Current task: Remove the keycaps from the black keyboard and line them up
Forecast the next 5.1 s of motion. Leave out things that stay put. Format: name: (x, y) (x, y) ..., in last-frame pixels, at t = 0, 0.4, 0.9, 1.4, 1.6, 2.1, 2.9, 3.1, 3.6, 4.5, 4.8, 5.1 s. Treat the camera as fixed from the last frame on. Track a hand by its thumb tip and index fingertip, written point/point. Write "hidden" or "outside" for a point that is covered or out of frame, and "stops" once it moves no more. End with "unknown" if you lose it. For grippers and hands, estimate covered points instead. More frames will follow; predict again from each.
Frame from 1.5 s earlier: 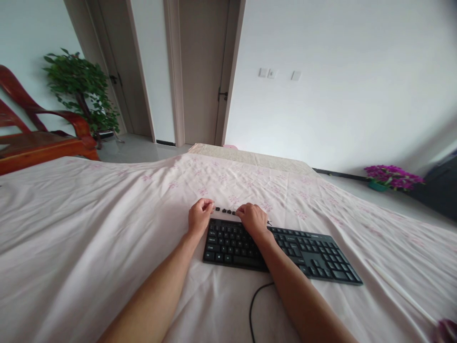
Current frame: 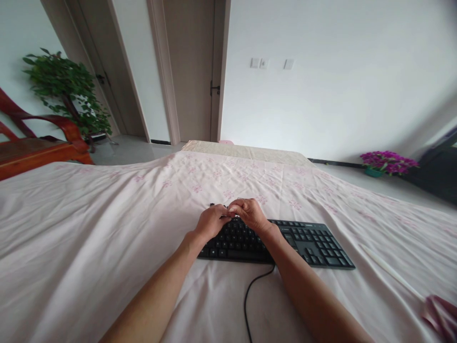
wire keycap puller: (234, 210) (235, 209) (238, 206) (245, 205) (244, 202) hidden hidden hidden (243, 195) (244, 212) (250, 212) (247, 215)
left hand: (230, 218)/(233, 217) (233, 220)/(232, 221) (237, 217)/(236, 221) (236, 213)/(239, 211) (219, 198)/(223, 198) (199, 197)/(203, 196) (199, 198)/(203, 197) (199, 198)/(203, 197) (200, 198)/(204, 198) (235, 217)/(239, 216) (235, 218)/(240, 218) (237, 220)/(241, 219)
right hand: (229, 205)/(228, 215) (230, 204)/(228, 214) (235, 203)/(234, 217) (247, 200)/(237, 210) (240, 197)/(233, 199) (234, 208)/(235, 213) (238, 206)/(238, 207) (237, 207)/(237, 209) (240, 195)/(242, 203) (240, 207)/(239, 215) (248, 206)/(243, 215) (242, 210)/(240, 219)

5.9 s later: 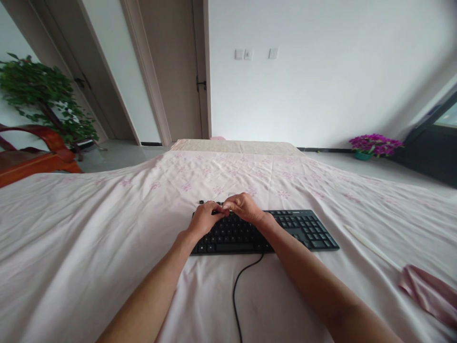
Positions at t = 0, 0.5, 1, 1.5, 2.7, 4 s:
wire keycap puller: (230, 208) (233, 199) (240, 200) (236, 202) hidden hidden
left hand: (224, 214)/(225, 213) (230, 213)/(230, 214) (231, 214)/(232, 213) (230, 212)/(229, 212) (205, 194)/(206, 194) (194, 198)/(194, 198)
right hand: (223, 204)/(224, 213) (227, 199)/(229, 213) (235, 197)/(233, 213) (236, 199)/(230, 213) (232, 200)/(233, 201) (233, 193)/(233, 197)

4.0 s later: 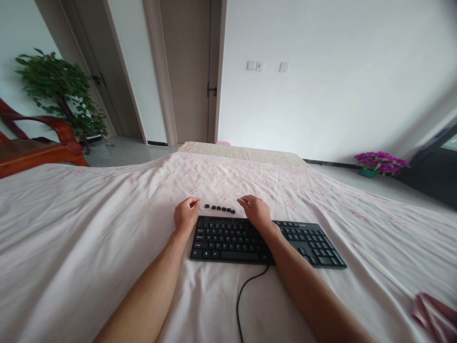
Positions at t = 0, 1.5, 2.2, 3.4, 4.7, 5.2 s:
black keycap: hidden hidden hidden (246, 218) (239, 212) (240, 210)
left hand: (200, 202)/(200, 202) (234, 220)/(236, 217) (243, 221)/(242, 220) (244, 224)/(246, 219) (233, 214)/(234, 195) (193, 206)/(193, 197)
right hand: (240, 200)/(240, 205) (238, 209)/(238, 218) (244, 206)/(243, 214) (249, 212)/(244, 215) (243, 211)/(242, 212) (243, 209)/(243, 211)

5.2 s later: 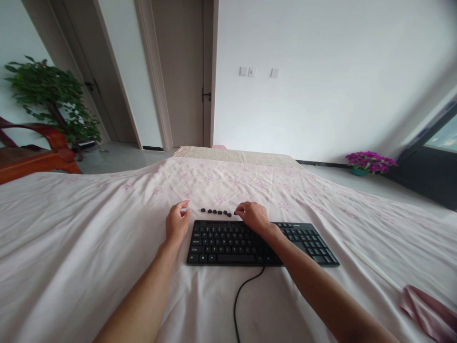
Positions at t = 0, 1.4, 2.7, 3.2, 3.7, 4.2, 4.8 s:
wire keycap puller: hidden hidden hidden hidden (243, 196) (262, 216) hidden
left hand: (189, 210)/(188, 202) (190, 210)/(192, 205) (190, 210)/(192, 205) (190, 210)/(192, 205) (190, 211)/(192, 205) (192, 211)/(194, 207) (197, 213)/(199, 212)
right hand: (238, 212)/(238, 213) (237, 216)/(236, 213) (234, 215)/(232, 211) (225, 213)/(225, 211) (240, 191)/(236, 202) (261, 205)/(255, 210) (310, 219)/(305, 210)

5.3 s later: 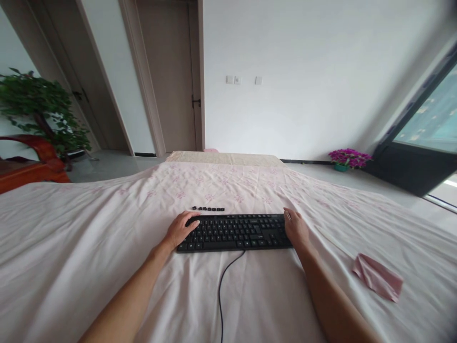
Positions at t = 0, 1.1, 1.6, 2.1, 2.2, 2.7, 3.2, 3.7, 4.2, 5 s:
left hand: (197, 221)/(201, 215) (220, 213)/(224, 210) (221, 217)/(225, 215) (226, 219)/(226, 216) (226, 219)/(226, 216) (224, 214)/(224, 214) (218, 210)/(216, 198) stops
right hand: (286, 213)/(284, 209) (233, 197)/(230, 205) (224, 206)/(225, 214) (228, 206)/(225, 214) (228, 207)/(225, 215) (225, 213)/(223, 215) (228, 206)/(223, 201) (228, 206)/(227, 206) stops

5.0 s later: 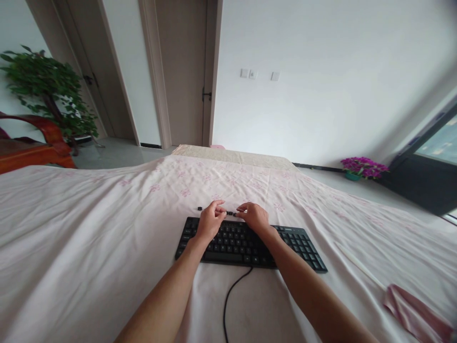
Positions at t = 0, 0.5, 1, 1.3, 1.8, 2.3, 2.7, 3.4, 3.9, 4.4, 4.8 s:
wire keycap puller: hidden (259, 212) (246, 218) (242, 218) (246, 208) (246, 213) (250, 218) (249, 208) hidden hidden hidden
black keycap: hidden hidden hidden hidden hidden hidden (243, 221) (243, 209) (243, 211) (241, 215) (239, 216)
left hand: (224, 213)/(225, 202) (227, 215)/(230, 209) (237, 225)/(241, 220) (238, 225)/(235, 223) (241, 225)/(237, 223) (245, 220)/(240, 226) (243, 227)/(243, 220) (239, 217)/(238, 214) (234, 211)/(233, 206) (230, 209)/(232, 208) (230, 209)/(231, 208)
right hand: (238, 214)/(239, 210) (256, 202)/(249, 207) (244, 216)/(243, 218) (236, 215)/(235, 219) (239, 210)/(236, 218) (246, 210)/(243, 225) (253, 209)/(245, 222) (244, 207)/(244, 211) (245, 211)/(246, 212) (244, 213)/(245, 212) (243, 214)/(244, 213)

